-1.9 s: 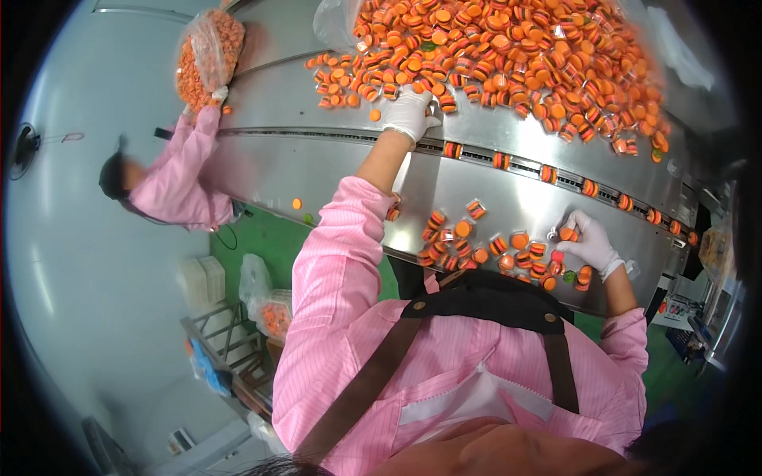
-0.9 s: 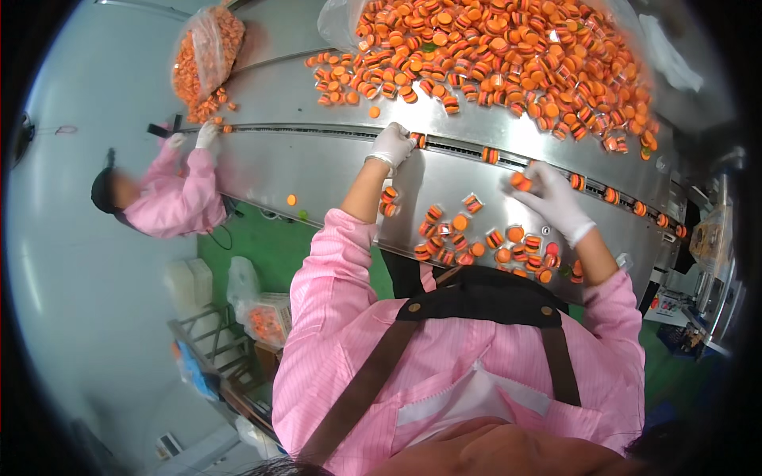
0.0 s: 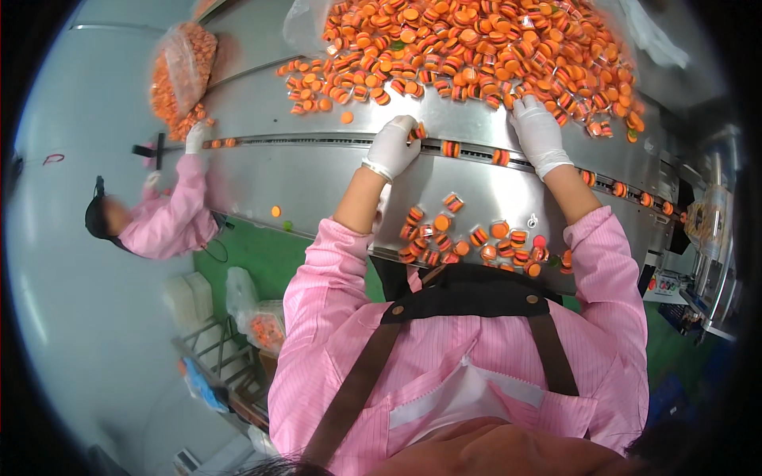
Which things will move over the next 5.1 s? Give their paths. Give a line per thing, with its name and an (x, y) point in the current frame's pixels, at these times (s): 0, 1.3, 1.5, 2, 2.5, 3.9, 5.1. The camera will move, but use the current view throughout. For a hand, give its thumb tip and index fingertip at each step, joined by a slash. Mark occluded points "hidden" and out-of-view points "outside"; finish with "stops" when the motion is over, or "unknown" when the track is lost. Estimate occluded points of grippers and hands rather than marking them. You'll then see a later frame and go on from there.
burger candy in clear tray: (512, 100) (485, 156) (486, 156) hidden hidden hidden hidden
burger candy in clear tray: hidden (453, 103) (460, 150) (494, 157) hidden hidden hidden
burger candy in clear tray: hidden (512, 110) (509, 107) (499, 128) (491, 156) hidden hidden
left hand: (416, 139)/(413, 132) (452, 108)/(453, 96) (459, 147)/(459, 141) (478, 90)/(458, 75) (466, 114)/(451, 103) (457, 166)/(451, 150) (378, 135)/(369, 119)
right hand: (518, 118)/(520, 108) (490, 166)/(492, 157) (507, 135)/(510, 118) (509, 140)/(504, 133) (500, 169)/(497, 158) (510, 132)/(503, 120) (476, 219)/(474, 203)

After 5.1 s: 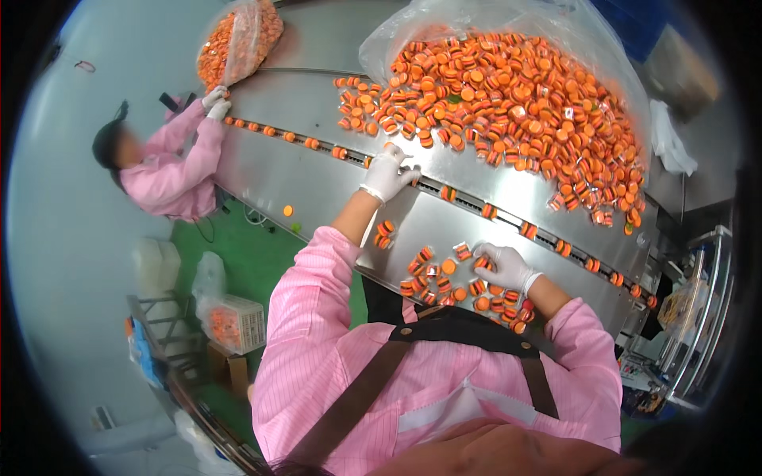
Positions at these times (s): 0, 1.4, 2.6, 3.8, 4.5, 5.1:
burger candy in clear tray: hidden (363, 183) (376, 196) stops
left hand: (412, 171)/(408, 154) (368, 193)/(365, 183) (324, 169)/(316, 161) (407, 121)/(384, 110) (384, 111)/(386, 100) (385, 106)/(381, 97)

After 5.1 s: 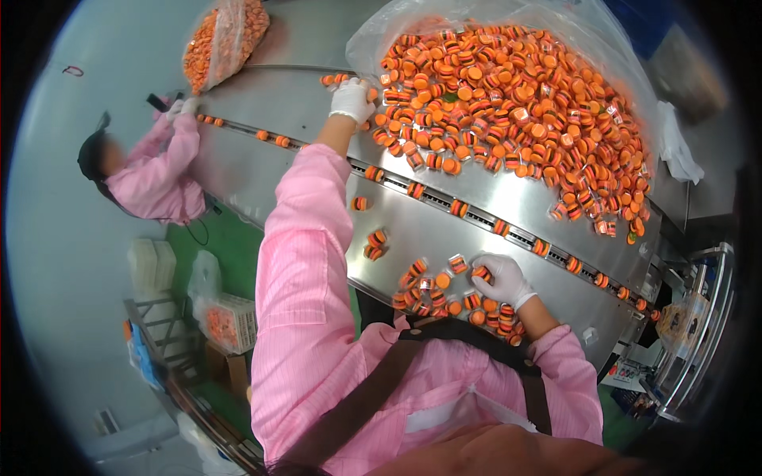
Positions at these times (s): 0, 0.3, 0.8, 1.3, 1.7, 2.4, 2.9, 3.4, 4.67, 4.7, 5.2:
burger candy in clear tray: (481, 273) (480, 269) (479, 259) (454, 272) (466, 278) (481, 273) (520, 280) (516, 282) (520, 297) (523, 296) (529, 290)
burger candy in clear tray: hidden hidden hidden hidden hidden hidden (475, 276) (472, 274) (493, 237) (497, 232) hidden
left hand: (368, 104)/(363, 94) (345, 150)/(337, 148) (357, 240)/(351, 238) (445, 283)/(444, 276) (464, 306)/(470, 286) (437, 200)/(435, 182) (447, 165)/(447, 159) (462, 279)/(466, 255) (487, 252)/(493, 242) (492, 243)/(496, 234) (451, 116)/(452, 114)
right hand: (475, 278)/(476, 269) (475, 276)/(475, 266) (474, 271)/(476, 253) (452, 279)/(441, 268) (465, 276)/(450, 274) (490, 275)/(480, 253) (521, 281)/(515, 262) (517, 285)/(513, 266) (522, 299)/(519, 279) (522, 299)/(519, 279) (529, 293)/(527, 276)

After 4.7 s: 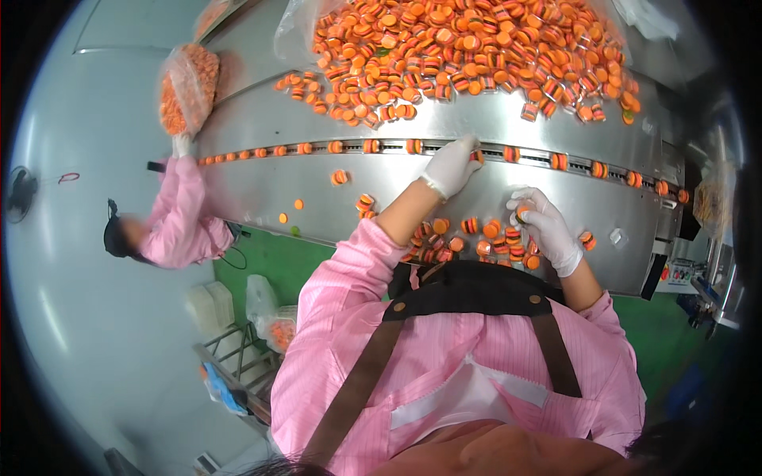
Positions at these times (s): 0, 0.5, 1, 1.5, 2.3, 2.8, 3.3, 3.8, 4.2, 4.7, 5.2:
burger candy in clear tray: (524, 212) (524, 201) (523, 196) (523, 194) (505, 206) (470, 256) (459, 260) (518, 193) (512, 197) stops
left hand: (477, 169)/(479, 159) (391, 69)/(393, 66) (396, 71)/(392, 57) (400, 69)/(391, 66) (423, 139)/(420, 129) (477, 246)/(484, 233) (464, 256)/(460, 236) (340, 168)/(328, 166) (345, 174)/(334, 164) (345, 178)/(341, 170) (346, 177)/(342, 171)
right hand: (524, 216)/(514, 196) (530, 207)/(522, 190) (533, 204)/(524, 185) (531, 204)/(522, 185) (514, 198)/(502, 182) (486, 231)/(467, 226) (481, 235)/(468, 231) (518, 186)/(518, 177) (532, 159)/(531, 155) (531, 118)/(531, 103) (524, 112)/(524, 99)

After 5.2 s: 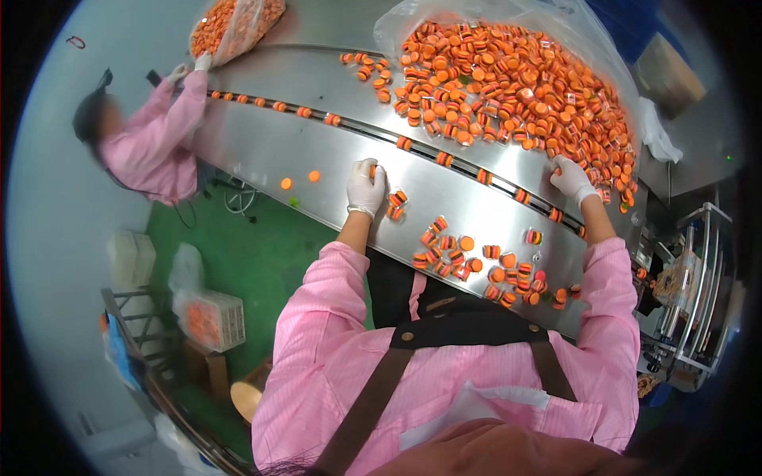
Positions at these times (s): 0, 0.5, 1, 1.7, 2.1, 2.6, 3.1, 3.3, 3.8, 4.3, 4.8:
burger candy in clear tray: (556, 170) (435, 155) hidden hidden hidden hidden hidden hidden hidden hidden hidden
burger candy in clear tray: hidden hidden hidden (470, 143) (474, 184) (496, 199) (483, 216) stops
right hand: (551, 177)/(553, 168) (437, 155)/(443, 149) (472, 132)/(469, 124) (474, 146)/(474, 140) (472, 188)/(467, 185) (487, 204)/(483, 201) (479, 121)/(477, 112) (478, 102)/(477, 94) (478, 114)/(480, 105) (480, 85)/(479, 81) (471, 118)/(469, 112)

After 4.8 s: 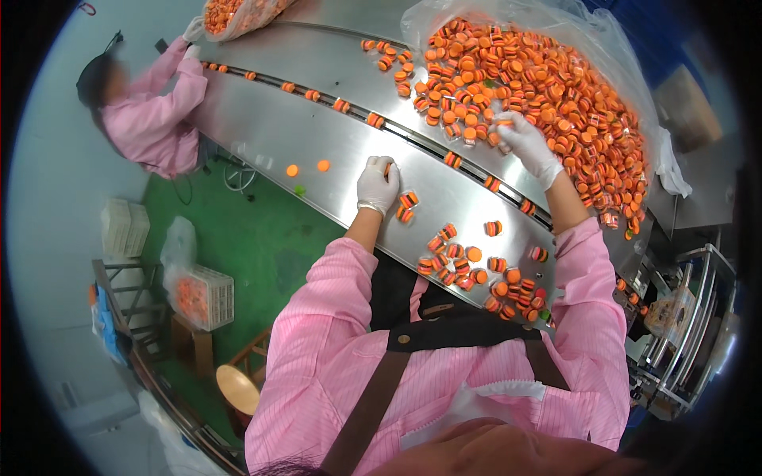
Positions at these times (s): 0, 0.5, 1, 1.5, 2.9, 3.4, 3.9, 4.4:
burger candy in clear tray: hidden hidden (474, 118) (458, 200) (460, 215) stops
burger candy in clear tray: hidden hidden hidden hidden hidden (494, 126) (500, 135) (497, 184)
right hand: (497, 129)/(494, 121) (470, 156)/(482, 153) (463, 136)/(473, 125) (457, 207)/(453, 193) (455, 143)/(459, 139) (492, 133)/(502, 127) (493, 136)/(502, 129) (501, 175)/(506, 160)

